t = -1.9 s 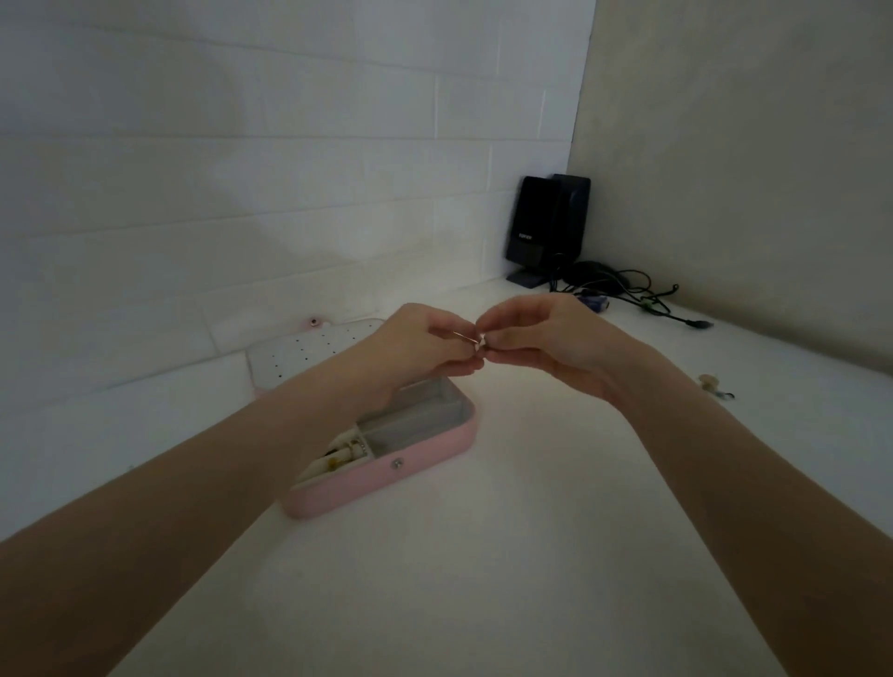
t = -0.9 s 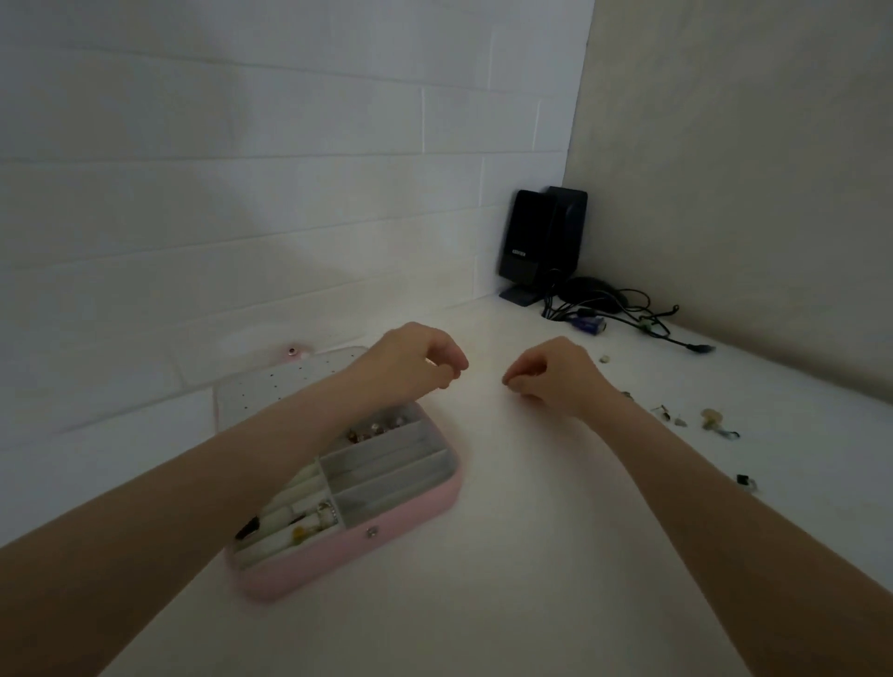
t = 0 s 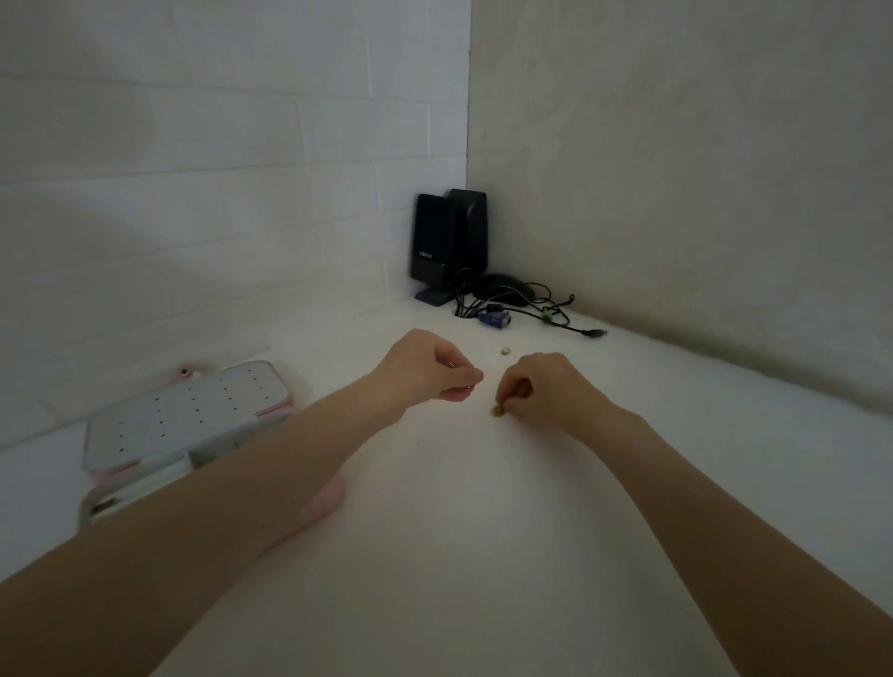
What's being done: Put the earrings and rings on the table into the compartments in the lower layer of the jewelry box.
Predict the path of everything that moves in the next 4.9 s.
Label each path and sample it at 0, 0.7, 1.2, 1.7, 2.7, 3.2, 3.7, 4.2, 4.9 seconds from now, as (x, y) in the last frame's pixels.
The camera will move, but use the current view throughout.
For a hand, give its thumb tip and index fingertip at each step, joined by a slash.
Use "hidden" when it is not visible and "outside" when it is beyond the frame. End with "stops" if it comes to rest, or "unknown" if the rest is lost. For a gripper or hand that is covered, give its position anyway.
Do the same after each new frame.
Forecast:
silver stud earring: hidden hidden hidden hidden (130, 448) (130, 492) (124, 536) (112, 489) (141, 482)
small rose-gold earring: (428, 434) (345, 537) (322, 553) (316, 434) hidden hidden hidden hidden hidden
round black and gold earring: (502, 401) (405, 434) (377, 469) (381, 465) (381, 465) (381, 465) (381, 465) hidden hidden
left hand: (481, 377)/(477, 382) (386, 428)/(397, 422) (330, 552)/(340, 537) (312, 454)/(309, 459) (137, 449)/(133, 448) (111, 498)/(113, 492) (128, 547)/(148, 478) (94, 488)/(115, 464) (118, 487)/(134, 474)
right hand: (507, 398)/(495, 399) (411, 413)/(406, 422) (383, 458)/(369, 457) (325, 417)/(304, 420) (127, 455)/(136, 442) (144, 493)/(126, 496) (137, 541)/(105, 544) (123, 489)/(87, 500) (149, 484)/(120, 487)

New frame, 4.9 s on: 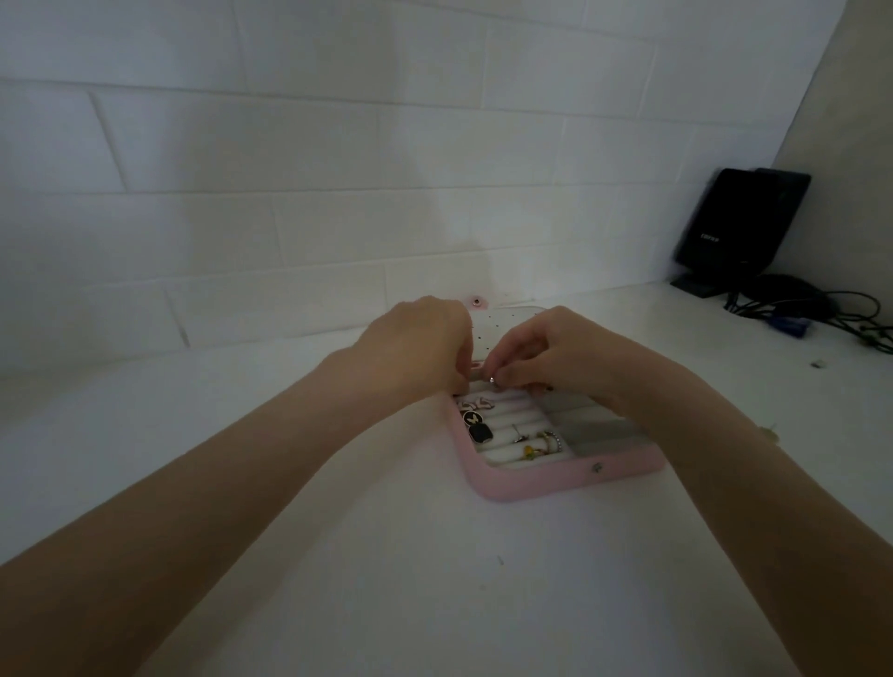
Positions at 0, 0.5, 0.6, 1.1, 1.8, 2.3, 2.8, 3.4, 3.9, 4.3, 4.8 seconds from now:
silver stud earring: (493, 380) (489, 384) (491, 384) (488, 382) (483, 379) (470, 383) (456, 387) stops
small rose-gold earring: hidden hidden hidden hidden hidden hidden hidden (459, 359) (464, 360) (472, 350) (477, 345)
left hand: (463, 379)/(471, 373) (462, 383)/(469, 386) (463, 386)/(471, 390) (474, 383)/(483, 385) (470, 379)/(475, 386) (458, 362)/(462, 366) (454, 349)/(457, 357) (461, 355)/(463, 361) (462, 358)/(465, 364) (464, 342)/(471, 351) (467, 353)/(473, 347)
right hand: (492, 384)/(482, 378) (490, 383)/(477, 383) (491, 380)/(477, 382) (491, 389)/(475, 387) (487, 383)/(477, 380) (454, 387)/(452, 385) (446, 387)/(454, 388) (474, 341)/(473, 355) (471, 368)/(464, 353) (474, 361)/(467, 344) (482, 344)/(475, 324)

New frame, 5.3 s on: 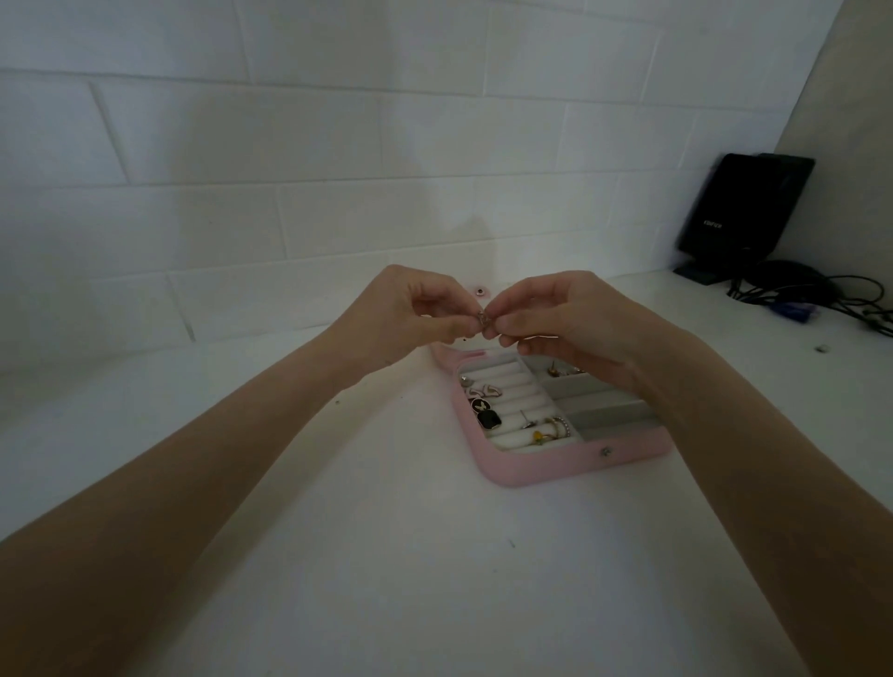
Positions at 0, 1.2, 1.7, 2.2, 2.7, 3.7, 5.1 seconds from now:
small rose-gold earring: (483, 322) (492, 339) (506, 377) (502, 373) (500, 371) hidden hidden
round black and gold earring: hidden hidden hidden hidden hidden (693, 421) (698, 387)
left hand: (477, 330)/(487, 320) (492, 343)/(492, 341) (476, 364)/(493, 363) (468, 363)/(489, 363) (468, 364)/(492, 364) (719, 402)/(731, 416) (729, 381)/(741, 383)
right hand: (494, 330)/(482, 317) (487, 343)/(490, 336) (502, 378)/(500, 379) (492, 373)/(497, 373) (491, 373)/(502, 366) (716, 426)/(693, 418) (743, 396)/(739, 380)

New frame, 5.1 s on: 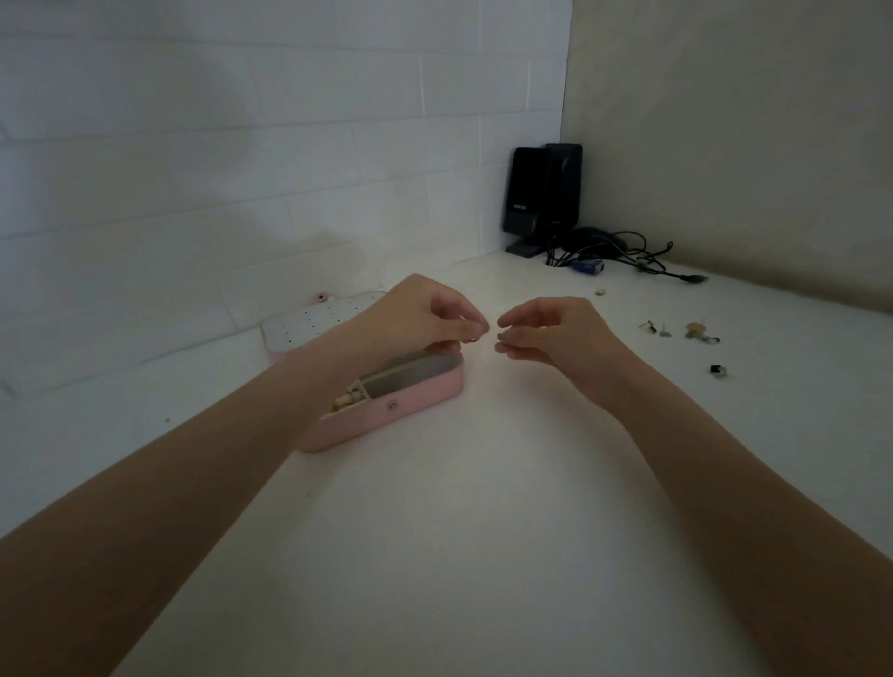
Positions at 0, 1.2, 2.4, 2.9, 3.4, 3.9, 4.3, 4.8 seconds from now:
round black and gold earring: (473, 339) (382, 311) (308, 366) (306, 383) stops
gold and blue dangling earring: (700, 332) (700, 332) (700, 332) (700, 332) (700, 332) (700, 332) (657, 332) (605, 331)
left hand: (483, 329)/(489, 328) (387, 316)/(386, 319) (300, 354)/(300, 349) (287, 369)/(306, 351) (291, 371)/(306, 351) (326, 305)/(343, 301) (555, 318)/(564, 317) (615, 342)/(629, 313)
right hand: (504, 339)/(498, 327) (392, 312)/(382, 302) (313, 366)/(304, 363) (304, 385)/(298, 382) (307, 388)/(305, 379) (353, 314)/(353, 320) (581, 298)/(592, 281) (619, 336)/(602, 327)

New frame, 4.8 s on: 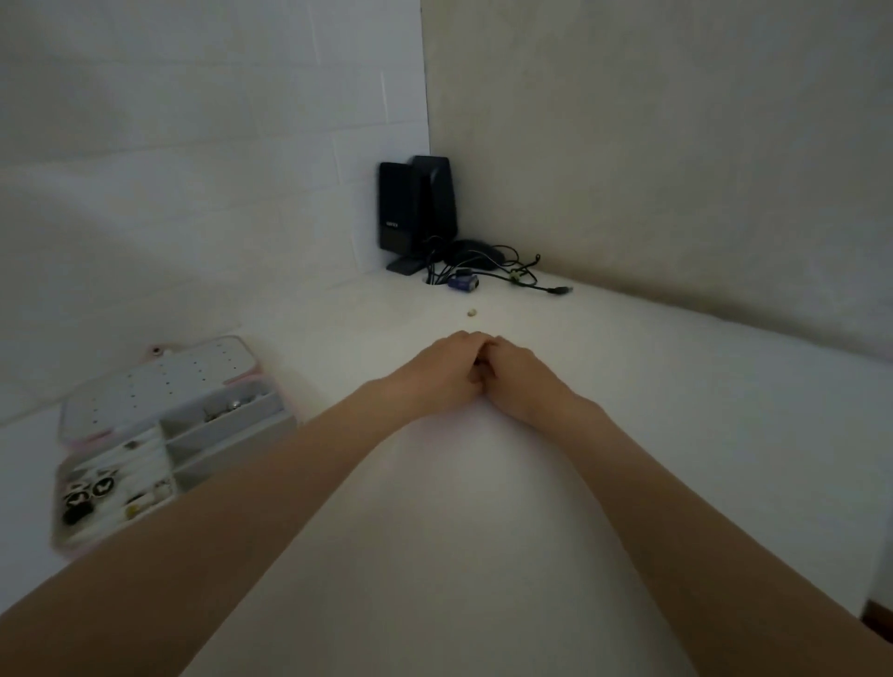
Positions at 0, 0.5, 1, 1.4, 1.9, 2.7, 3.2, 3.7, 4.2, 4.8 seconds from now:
red stud earring: (472, 313) (472, 313) (463, 328) (336, 341) (186, 354) (128, 400) (149, 421) (142, 439) (156, 435) (156, 433)
gold disc earring: hidden (401, 370) (406, 382) (397, 389) stops
gold and blue dangling earring: (463, 361) (420, 364) stops
left hand: (476, 374)/(492, 340) (392, 386)/(412, 363) (402, 382)/(408, 377) (327, 340)/(335, 349) (181, 362)/(183, 365) (130, 401)/(133, 398) (126, 426)/(121, 428) (133, 442)/(137, 435) (135, 443)/(148, 430) (134, 433)/(139, 432)
right hand: (484, 364)/(471, 352) (479, 315)/(458, 300) (471, 318)/(464, 324) (338, 344)/(332, 322) (189, 358)/(166, 335) (127, 411)/(94, 402) (154, 423)/(131, 422) (155, 434)/(136, 436) (159, 427)/(144, 427) (156, 435)/(152, 432)

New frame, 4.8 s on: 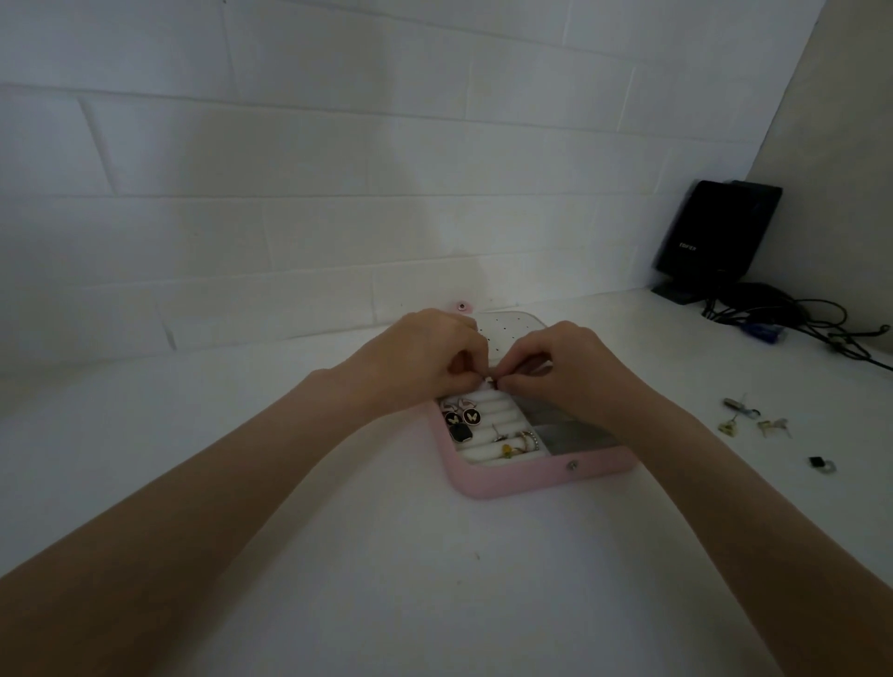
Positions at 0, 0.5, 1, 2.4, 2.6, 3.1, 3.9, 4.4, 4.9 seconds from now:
red stud earring: (493, 382) (490, 377) (493, 372) (505, 389) (501, 400) stops
right hand: (494, 384)/(491, 380) (488, 384)/(483, 375) (495, 379)/(492, 376) (501, 396)/(499, 389) (493, 402)/(490, 400) (492, 394)/(496, 393) (517, 386)/(512, 378) (501, 381)/(496, 364) (499, 371)/(503, 353)

